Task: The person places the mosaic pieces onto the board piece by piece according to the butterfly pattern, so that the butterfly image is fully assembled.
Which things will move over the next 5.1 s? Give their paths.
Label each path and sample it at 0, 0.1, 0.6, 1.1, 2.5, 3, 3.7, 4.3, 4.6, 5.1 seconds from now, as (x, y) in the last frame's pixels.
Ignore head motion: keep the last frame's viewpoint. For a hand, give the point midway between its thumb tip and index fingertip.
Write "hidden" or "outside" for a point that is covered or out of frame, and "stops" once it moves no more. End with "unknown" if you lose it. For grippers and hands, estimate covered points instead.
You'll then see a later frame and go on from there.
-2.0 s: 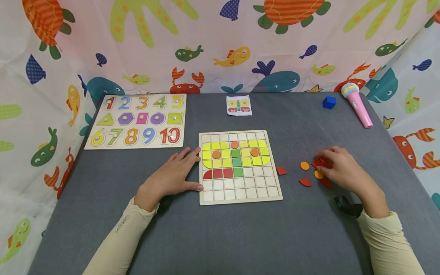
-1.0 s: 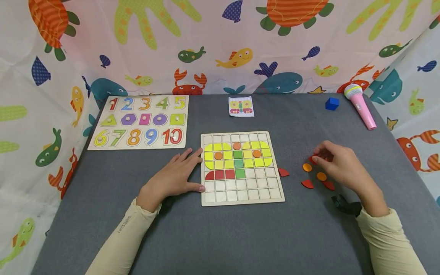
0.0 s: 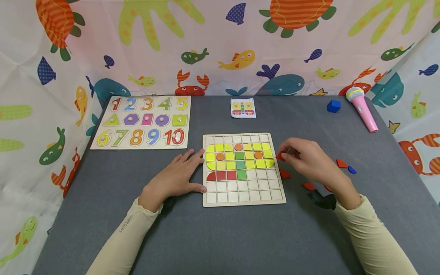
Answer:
red square mosaic tile: (280, 157) (278, 156) (264, 156) (255, 160) (252, 174) stops
right hand: (281, 155) (278, 154) (267, 154) (256, 158) (251, 172) (250, 172) (254, 177) (272, 172) (284, 168) (297, 166)

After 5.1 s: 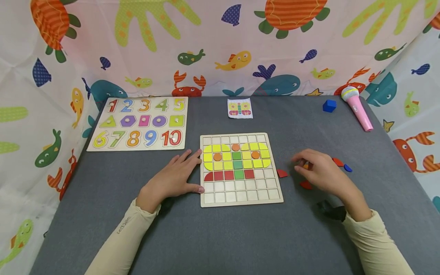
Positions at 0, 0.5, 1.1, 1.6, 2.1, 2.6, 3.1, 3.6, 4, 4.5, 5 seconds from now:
red square mosaic tile: (329, 169) (329, 169) (329, 169) (329, 169) (327, 167) (320, 164) (297, 159) (277, 160) (267, 167) (259, 172) (259, 174)
right hand: (294, 165) (309, 165) (325, 167) (329, 170) (327, 169) (322, 163) (299, 158) (279, 160) (268, 166) (260, 171) (259, 173)

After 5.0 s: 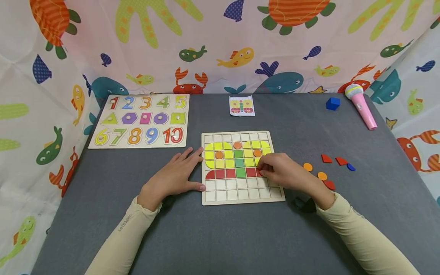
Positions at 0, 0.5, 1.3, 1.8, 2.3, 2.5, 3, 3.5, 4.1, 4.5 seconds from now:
red quarter-circle mosaic tile: (327, 159) (327, 159) (326, 158) (325, 158) (322, 157) (320, 155) (321, 155) (305, 154) (282, 164) (272, 170)
right hand: (260, 171) (276, 166) (313, 157) (325, 158) (327, 161) (324, 158) (321, 156) (306, 155) (280, 163) (272, 168)

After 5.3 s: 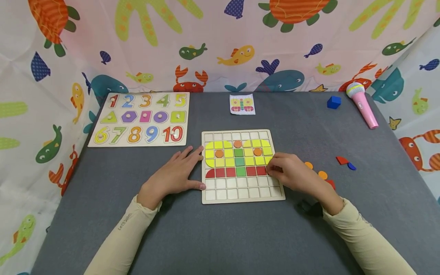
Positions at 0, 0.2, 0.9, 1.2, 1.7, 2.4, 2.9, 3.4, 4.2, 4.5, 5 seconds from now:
red quarter-circle mosaic tile: (284, 171) (284, 171) (284, 171) (283, 169) (287, 167) (277, 159) (273, 160) (261, 162) (231, 168) (218, 174) (211, 182)
right hand: (269, 172) (270, 172) (290, 164) (283, 169) (286, 168) (276, 160) (271, 161) (260, 159) (234, 169) (221, 173) (212, 180)

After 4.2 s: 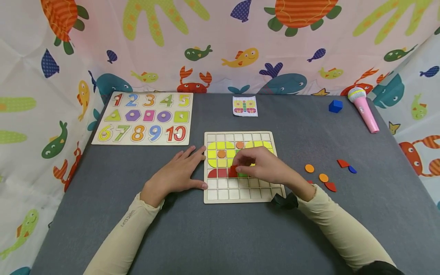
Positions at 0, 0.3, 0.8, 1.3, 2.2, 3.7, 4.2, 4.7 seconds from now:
red quarter-circle mosaic tile: (233, 169) (220, 174) (213, 182) stops
orange round mosaic tile: (309, 168) (309, 168) (309, 168) (309, 168) (309, 168) (307, 167) (285, 166) (257, 171)
right hand: (236, 169) (223, 173) (214, 179) (216, 180) (241, 180) (306, 168) (287, 165) (259, 170)

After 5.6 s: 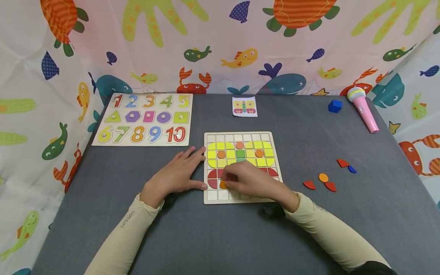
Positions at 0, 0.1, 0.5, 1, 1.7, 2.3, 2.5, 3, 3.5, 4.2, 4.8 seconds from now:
red quarter-circle mosaic tile: (309, 185) (309, 185) (309, 185) (309, 185) (309, 185) (309, 185) (309, 185) (312, 177) (299, 170) (272, 169) (250, 173)
right hand: (226, 183) (225, 183) (225, 182) (235, 182) (287, 176) (305, 182) (306, 186) (309, 179) (296, 167) (273, 166) (252, 172)

